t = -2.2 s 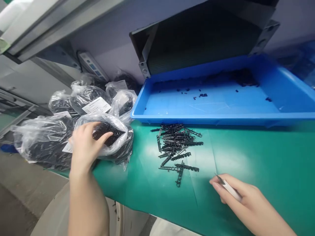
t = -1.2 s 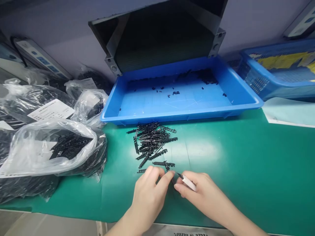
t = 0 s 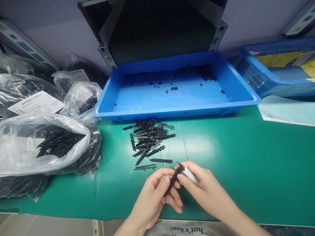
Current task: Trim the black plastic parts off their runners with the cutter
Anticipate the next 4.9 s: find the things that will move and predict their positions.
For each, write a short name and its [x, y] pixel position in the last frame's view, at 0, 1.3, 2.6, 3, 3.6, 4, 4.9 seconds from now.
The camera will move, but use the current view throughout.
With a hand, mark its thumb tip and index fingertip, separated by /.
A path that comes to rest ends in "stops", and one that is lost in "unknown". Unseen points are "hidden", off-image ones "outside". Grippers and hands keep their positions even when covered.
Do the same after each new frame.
white-handled cutter: [190, 174] [179, 181] [185, 164] [186, 168] [177, 176] [175, 177] [184, 177]
black plastic strip: [173, 180] [169, 175] [150, 179] [161, 177] [157, 171] [156, 172] hidden
black plastic strip: [161, 161] [161, 161] [166, 168] [173, 177] [168, 171] [167, 171] hidden
black plastic strip: [145, 167] [145, 167] [145, 167] [145, 167] [145, 167] [145, 167] [155, 170]
left hand: [171, 176]/[177, 176] [170, 175]/[169, 174] [157, 172]/[162, 165] [176, 178]/[173, 178] [167, 171]/[166, 170] [169, 170]/[165, 171] [152, 173]/[155, 171]
right hand: [179, 174]/[175, 176] [179, 181]/[170, 169] [178, 166]/[183, 171] [176, 168]/[176, 172] [178, 179]/[167, 168] [178, 178]/[168, 169] [175, 177]/[169, 165]

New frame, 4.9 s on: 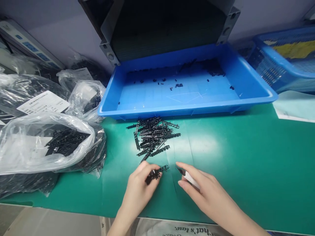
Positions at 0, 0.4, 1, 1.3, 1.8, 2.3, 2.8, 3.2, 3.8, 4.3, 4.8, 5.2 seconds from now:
white-handled cutter: [190, 178] [193, 176] [183, 178] [184, 179] [182, 178] [187, 171] [193, 174] [198, 172] [198, 173] [186, 182] [185, 181] [187, 177]
black plastic strip: [160, 170] [180, 179] [175, 172] [177, 171] [175, 171] [174, 167] [182, 173] hidden hidden hidden hidden hidden
bunch of black plastic strips: [152, 176] [168, 188] [163, 178] [164, 177] [164, 177] [162, 174] [169, 181] [159, 155] [171, 177] [166, 175] [166, 175] [164, 170]
left hand: [156, 173]/[160, 171] [178, 188]/[177, 183] [172, 177]/[172, 173] [174, 176]/[173, 172] [173, 173]/[171, 173] [174, 170]/[170, 171] [179, 179]/[176, 182] [156, 155]/[157, 151] [186, 180]/[178, 177] [179, 177]/[171, 177] [178, 176]/[173, 177] [172, 169]/[169, 172]
right hand: [181, 179]/[174, 165] [182, 175]/[181, 182] [184, 181]/[172, 166] [185, 182]/[173, 166] [183, 180]/[172, 167] [187, 174]/[176, 163] [183, 173]/[189, 181] [189, 170]/[182, 169] [189, 171]/[182, 172] [189, 184]/[175, 170] [189, 183]/[176, 170] [189, 180]/[178, 167]

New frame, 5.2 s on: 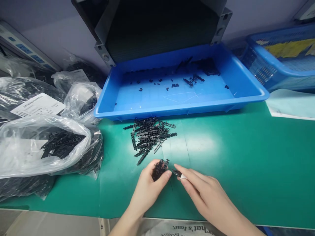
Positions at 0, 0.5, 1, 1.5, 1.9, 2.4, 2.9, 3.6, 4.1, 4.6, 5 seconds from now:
white-handled cutter: [183, 176] [196, 176] [193, 176] [183, 185] [182, 184] [179, 184] [188, 185] [189, 172] [182, 182] [179, 181] [178, 178]
bunch of black plastic strips: [160, 169] [158, 162] [168, 183] [161, 178] [160, 177] [159, 178] [140, 162] [166, 180] [160, 176] [159, 176] [159, 174]
left hand: [168, 169]/[165, 171] [159, 162]/[159, 164] [182, 189]/[177, 184] [174, 179]/[171, 178] [173, 179]/[171, 178] [172, 178]/[167, 181] [140, 162]/[138, 160] [179, 186]/[176, 185] [175, 180]/[170, 173] [173, 176]/[170, 174] [171, 174]/[168, 173]
right hand: [184, 179]/[173, 166] [185, 172]/[179, 162] [181, 176]/[178, 180] [184, 188]/[172, 172] [184, 188]/[172, 173] [182, 188]/[170, 172] [177, 185]/[170, 171] [177, 172]/[176, 178] [184, 186]/[172, 172] [182, 183]/[172, 171] [182, 181]/[173, 166]

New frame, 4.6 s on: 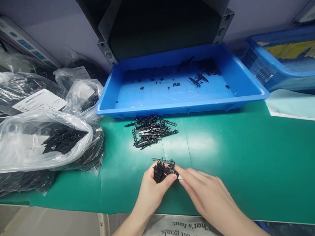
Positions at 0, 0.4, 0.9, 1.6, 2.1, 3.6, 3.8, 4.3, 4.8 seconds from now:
white-handled cutter: [180, 177] [180, 174] [188, 169] [188, 168] [194, 170] [188, 174] [197, 174] stops
bunch of black plastic strips: [161, 172] [160, 170] [146, 165] [164, 166] [162, 176] [159, 181] [119, 172] hidden hidden
black plastic strip: [163, 161] [163, 161] [163, 161] [168, 162] [177, 174] [171, 178] hidden hidden hidden
left hand: [175, 172]/[171, 171] [173, 170]/[169, 169] [158, 161]/[154, 164] [157, 167]/[167, 162] [176, 177]/[168, 179] [171, 186]/[169, 182] [130, 165]/[126, 164] [112, 137]/[110, 133] [162, 166]/[159, 169]
right hand: [183, 179]/[173, 167] [183, 177]/[174, 163] [189, 170]/[179, 161] [191, 170]/[180, 163] [182, 169]/[179, 173] [176, 173]/[172, 177] [182, 168]/[177, 170] [185, 170]/[181, 174] [183, 170]/[177, 167]

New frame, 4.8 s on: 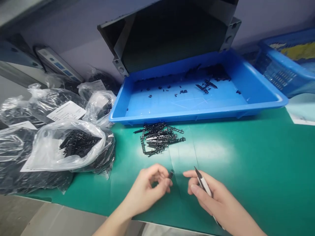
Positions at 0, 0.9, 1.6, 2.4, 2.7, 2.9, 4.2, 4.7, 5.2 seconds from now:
white-handled cutter: [205, 185] [192, 190] [188, 191] [202, 192] [209, 196] [207, 189] [229, 192] [217, 183] [202, 189]
pile of black plastic parts: [159, 138] [159, 138] [159, 138] [159, 138] [164, 138] [175, 142] stops
black plastic strip: [170, 176] [179, 186] [179, 183] hidden hidden hidden [202, 199] [181, 182] [175, 180]
black plastic strip: hidden hidden hidden hidden hidden hidden [205, 177] [196, 180] [193, 180]
left hand: [168, 175]/[165, 178] [179, 181]/[182, 180] [182, 185]/[181, 183] [149, 143]/[147, 143] [152, 131]/[153, 132] [163, 134]/[164, 135] [197, 182]/[198, 186] [195, 184]/[194, 183] [192, 183]/[188, 176]
right hand: [190, 181]/[184, 177] [195, 194]/[180, 175] [193, 194]/[179, 176] [198, 190]/[187, 179] [199, 192]/[189, 183] [199, 186]/[189, 178] [211, 172]/[210, 180] [209, 181]/[199, 182] [204, 191]/[191, 174]

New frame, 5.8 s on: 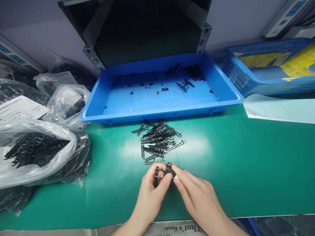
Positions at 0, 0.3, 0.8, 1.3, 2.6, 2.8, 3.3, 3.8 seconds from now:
white-handled cutter: [177, 177] [191, 156] [199, 156] [184, 170] [172, 179] [171, 177] [174, 163] [187, 193]
small bunch of black plastic strips: hidden [150, 173] [144, 174] [153, 175] [151, 177] [150, 178] [134, 179] [150, 179]
black plastic strip: [177, 146] [176, 146] [180, 161] [168, 174] [165, 173] [163, 172] hidden hidden
left hand: [169, 171]/[165, 172] [159, 169]/[158, 174] [156, 166]/[152, 177] [169, 174]/[166, 171] [165, 171]/[162, 171] [163, 170]/[161, 172] [146, 170]/[142, 185] [164, 183]/[159, 185]
right hand: [179, 180]/[169, 166] [184, 156]/[180, 146] [188, 156]/[185, 156] [181, 172]/[172, 164] [174, 181]/[165, 168] [172, 179]/[164, 165] [168, 164]/[173, 167] [184, 180]/[170, 183]

